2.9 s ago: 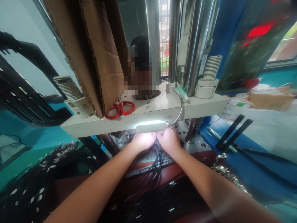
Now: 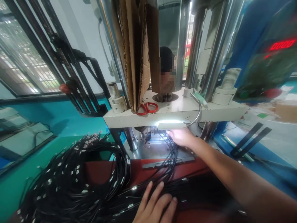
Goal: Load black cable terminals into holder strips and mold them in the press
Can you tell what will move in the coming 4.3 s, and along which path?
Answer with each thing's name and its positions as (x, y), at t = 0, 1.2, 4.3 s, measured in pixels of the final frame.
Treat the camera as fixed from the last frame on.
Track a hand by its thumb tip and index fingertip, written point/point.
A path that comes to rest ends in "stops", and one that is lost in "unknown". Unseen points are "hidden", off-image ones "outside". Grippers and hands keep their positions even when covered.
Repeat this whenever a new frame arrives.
bunch of black cables with terminals: (171, 155) (172, 157) (162, 153)
right hand: (168, 131)/(168, 130) (160, 132)/(163, 129) unknown

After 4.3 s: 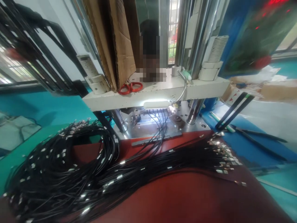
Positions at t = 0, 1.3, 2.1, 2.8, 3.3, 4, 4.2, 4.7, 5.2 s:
bunch of black cables with terminals: hidden hidden hidden (146, 162) (144, 162) (144, 161) (143, 163) (139, 170) (139, 163)

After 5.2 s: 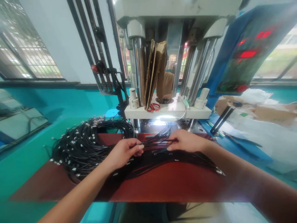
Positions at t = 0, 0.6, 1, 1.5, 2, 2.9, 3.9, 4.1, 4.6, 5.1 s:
metal holder strip: (158, 135) (158, 135) (158, 135) (158, 135) (158, 135) (158, 135) (199, 145) (207, 161) (198, 158) (194, 157)
bunch of black cables with terminals: (155, 143) (158, 146) (159, 144) (160, 135) (191, 188) (192, 161) (178, 179) (180, 183) (189, 183) (191, 184)
left hand: (144, 146)/(143, 152) (152, 152)/(151, 154) (152, 149)/(151, 153) (151, 141)/(150, 145) (215, 173)/(215, 181) (197, 159)/(194, 157) (188, 170)/(187, 169) (188, 168)/(189, 174) (199, 184)/(196, 187) (200, 186)/(200, 189)
right hand: (169, 149)/(171, 149) (168, 156)/(170, 151) (167, 148)/(169, 149) (180, 138)/(177, 138) (198, 160)/(191, 162) (189, 131)/(185, 125) (208, 153)/(200, 150) (218, 163)/(205, 158) (209, 163)/(198, 156) (206, 165)/(197, 157)

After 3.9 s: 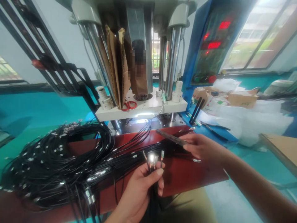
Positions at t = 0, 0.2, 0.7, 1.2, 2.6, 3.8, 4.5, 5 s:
metal holder strip: (175, 140) (181, 154) (174, 153) (171, 152) (172, 153) (172, 154) (171, 155) (174, 154)
bunch of black cables with terminals: (154, 180) (155, 182) (166, 180) (168, 181) (164, 181) (161, 185) (163, 185) (159, 184)
left hand: (163, 168)/(163, 166) (163, 166)/(165, 171) (175, 179)/(172, 182) (175, 181)/(176, 183) (176, 166)/(173, 172) (170, 161)/(167, 170) (175, 165)/(171, 173) (164, 159)/(165, 159)
right hand: (183, 146)/(177, 144) (190, 155)/(181, 151) (183, 156)/(175, 150) (181, 158)/(174, 152) (182, 158)/(175, 152) (182, 158)/(176, 153) (179, 161)/(173, 155) (183, 158)/(177, 153)

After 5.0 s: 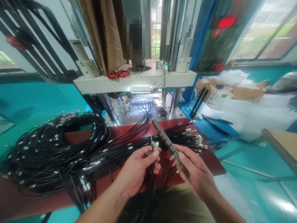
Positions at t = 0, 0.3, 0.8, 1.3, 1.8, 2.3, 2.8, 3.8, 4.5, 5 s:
left hand: (160, 152)/(160, 152) (165, 154)/(160, 157) (166, 151)/(163, 162) (164, 152)/(162, 155) (158, 154)/(159, 151) (157, 152)/(152, 152) (157, 152)/(152, 152) (163, 148)/(159, 157) (153, 147)/(154, 145) (156, 146)/(154, 151)

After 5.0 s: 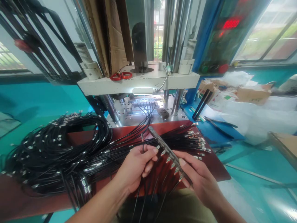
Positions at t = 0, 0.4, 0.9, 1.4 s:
left hand: (158, 149)/(155, 154) (160, 148)/(157, 156) (140, 142)/(142, 144) (152, 148)/(150, 157)

